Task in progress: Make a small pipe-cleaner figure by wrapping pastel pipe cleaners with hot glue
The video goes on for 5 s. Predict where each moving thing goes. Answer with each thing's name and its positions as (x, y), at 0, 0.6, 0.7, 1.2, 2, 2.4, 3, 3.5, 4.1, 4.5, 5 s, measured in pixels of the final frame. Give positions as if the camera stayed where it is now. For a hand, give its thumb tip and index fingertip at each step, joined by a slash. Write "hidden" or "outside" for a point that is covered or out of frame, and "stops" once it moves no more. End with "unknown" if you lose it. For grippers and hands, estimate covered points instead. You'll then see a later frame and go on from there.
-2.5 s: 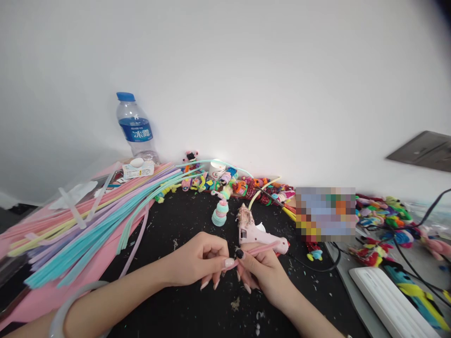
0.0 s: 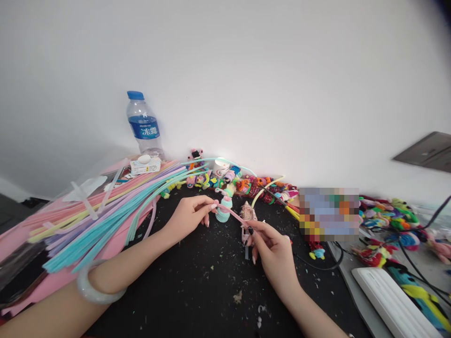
short pink pipe cleaner: (235, 215) (235, 215) (234, 215) (229, 213) (229, 213) (229, 215) (230, 217) (222, 224) (224, 226) (225, 228) (233, 227)
left hand: (217, 205)/(219, 210) (219, 208)/(219, 217) (217, 205)/(219, 210) (215, 203)/(217, 203) (216, 201)/(219, 204) (217, 202)/(218, 202) (220, 207)/(218, 210) (238, 234)/(234, 245) (239, 240)/(230, 253) (239, 244)/(229, 256) (239, 243)/(226, 259)
right hand: (251, 229)/(245, 224) (255, 230)/(250, 225) (254, 231)/(246, 225) (252, 232)/(241, 225) (250, 234)/(239, 226) (250, 233)/(240, 226) (251, 232)/(243, 228) (242, 245)/(237, 245) (239, 255)/(230, 259) (239, 256)/(233, 262) (241, 259)/(228, 261)

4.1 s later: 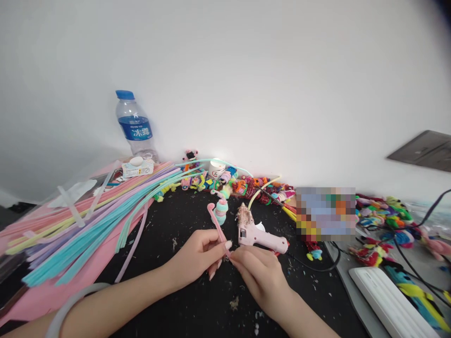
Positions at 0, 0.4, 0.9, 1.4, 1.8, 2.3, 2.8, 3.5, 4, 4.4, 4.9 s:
short pink pipe cleaner: (219, 230) (221, 232) (229, 231) (222, 228) (229, 235) (223, 229) (226, 226) (216, 231) (213, 237) (213, 241) (207, 270)
left hand: (235, 244)/(225, 258) (234, 249)/(224, 262) (235, 247)/(221, 265) (234, 244)/(227, 261) (236, 257)/(226, 273) (231, 241)/(222, 262) (231, 240)/(218, 259) (233, 237)/(226, 254) (234, 243)/(230, 262) (236, 249)/(231, 268) (232, 249)/(233, 253)
right hand: (235, 260)/(226, 265) (234, 262)/(228, 268) (236, 265)/(224, 267) (235, 261)/(234, 260) (227, 260)/(236, 271) (238, 254)/(236, 263) (233, 257)/(229, 267) (239, 243)/(240, 261) (242, 243)/(237, 261) (238, 245)/(239, 266) (233, 255)/(240, 277)

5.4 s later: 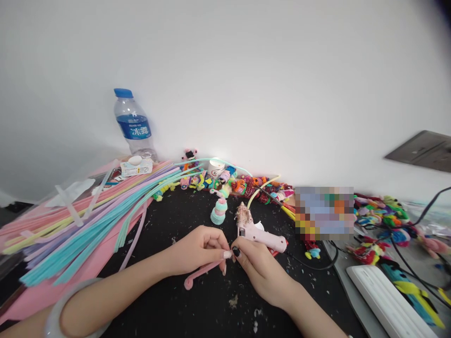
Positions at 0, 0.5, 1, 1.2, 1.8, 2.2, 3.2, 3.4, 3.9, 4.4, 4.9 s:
short pink pipe cleaner: (208, 268) (208, 273) (209, 268) (207, 271) (210, 272) (209, 276) (233, 257) (233, 260) (235, 249) (230, 242) (230, 244)
left hand: (233, 253)/(227, 259) (233, 256)/(226, 272) (233, 251)/(225, 264) (235, 252)/(226, 259) (236, 251)/(229, 260) (237, 257)/(232, 266) (235, 257)/(230, 273) (237, 260)/(230, 276) (232, 249)/(230, 263) (226, 242)/(226, 257) (229, 247)/(224, 265)
right hand: (237, 250)/(239, 266) (237, 250)/(237, 264) (237, 248)/(238, 264) (238, 248)/(237, 262) (241, 246)/(238, 260) (236, 247)/(244, 269) (237, 250)/(237, 273) (234, 254)/(238, 278) (244, 244)/(239, 255) (243, 247)/(230, 244) (242, 249)/(229, 243)

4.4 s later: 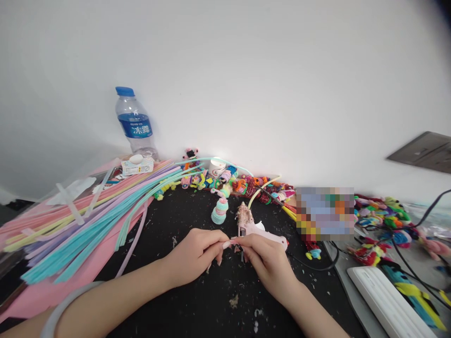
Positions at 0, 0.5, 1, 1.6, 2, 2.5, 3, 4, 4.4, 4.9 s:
short pink pipe cleaner: (231, 242) (231, 244) (236, 257) stops
left hand: (227, 242)/(227, 257) (230, 247)/(225, 265) (235, 255)/(234, 269) (237, 258)/(228, 274) (238, 255)/(235, 268) (237, 252)/(230, 268) (237, 254)/(234, 269) (237, 255)/(226, 269) (238, 258)/(227, 272) (238, 256)/(233, 269)
right hand: (244, 247)/(231, 244) (243, 249)/(230, 243) (241, 248)/(239, 263) (236, 254)/(239, 275) (242, 247)/(243, 265) (240, 249)/(245, 267) (242, 248)/(245, 268) (240, 248)/(243, 269) (238, 250)/(243, 271) (241, 247)/(249, 269)

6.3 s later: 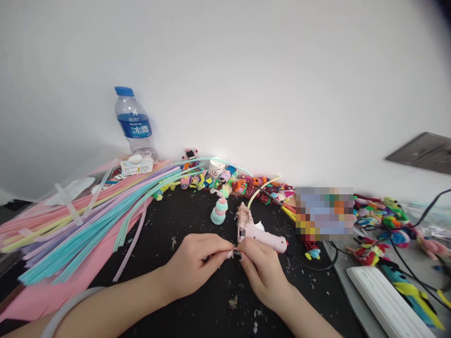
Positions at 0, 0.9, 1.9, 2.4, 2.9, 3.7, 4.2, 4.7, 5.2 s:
short pink pipe cleaner: (234, 251) (235, 252) (233, 250) (223, 196) (221, 198) (221, 206) (221, 209) stops
left hand: (228, 251)/(236, 255) (225, 252)/(239, 257) (235, 253)/(230, 269) (216, 194)/(218, 195) (214, 205)/(216, 201) (221, 219)/(216, 204) (221, 215)/(216, 208) (221, 214)/(216, 212) (219, 212)/(212, 215)
right hand: (240, 251)/(237, 265) (241, 252)/(237, 265) (239, 246)/(242, 263) (238, 197)/(234, 205) (235, 199)/(230, 205) (236, 205)/(231, 211) (237, 207)/(232, 216) (230, 209)/(228, 213) (232, 209)/(228, 214)

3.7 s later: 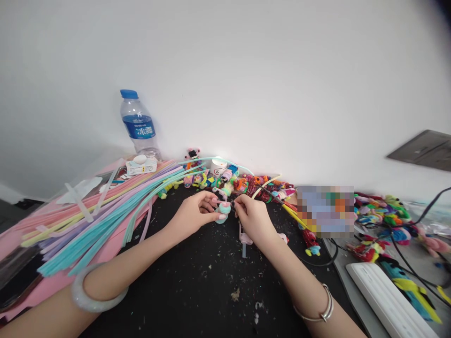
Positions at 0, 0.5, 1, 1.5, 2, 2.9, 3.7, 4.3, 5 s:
short pink pipe cleaner: (223, 204) (223, 206) (222, 207) (222, 207) (221, 209) (221, 205) (219, 206) (222, 215) (224, 218)
mint and pink pipe-cleaner figure: (223, 212) (222, 212) (222, 216) (220, 214) (219, 214) (218, 220) (218, 222) (221, 221) (221, 224)
left hand: (223, 216)/(218, 203) (223, 213)/(218, 206) (223, 212)/(218, 210) (221, 210)/(214, 213) (220, 211)/(213, 214) (222, 216)/(213, 213) (223, 216)/(210, 214) (224, 221)/(218, 216) (224, 223)/(221, 223)
right hand: (237, 203)/(233, 208) (238, 205)/(233, 213) (231, 207)/(229, 210) (234, 206)/(230, 212) (235, 209)/(230, 215) (236, 213)/(229, 219) (234, 215)/(227, 217) (239, 216)/(231, 216) (231, 225)/(230, 223)

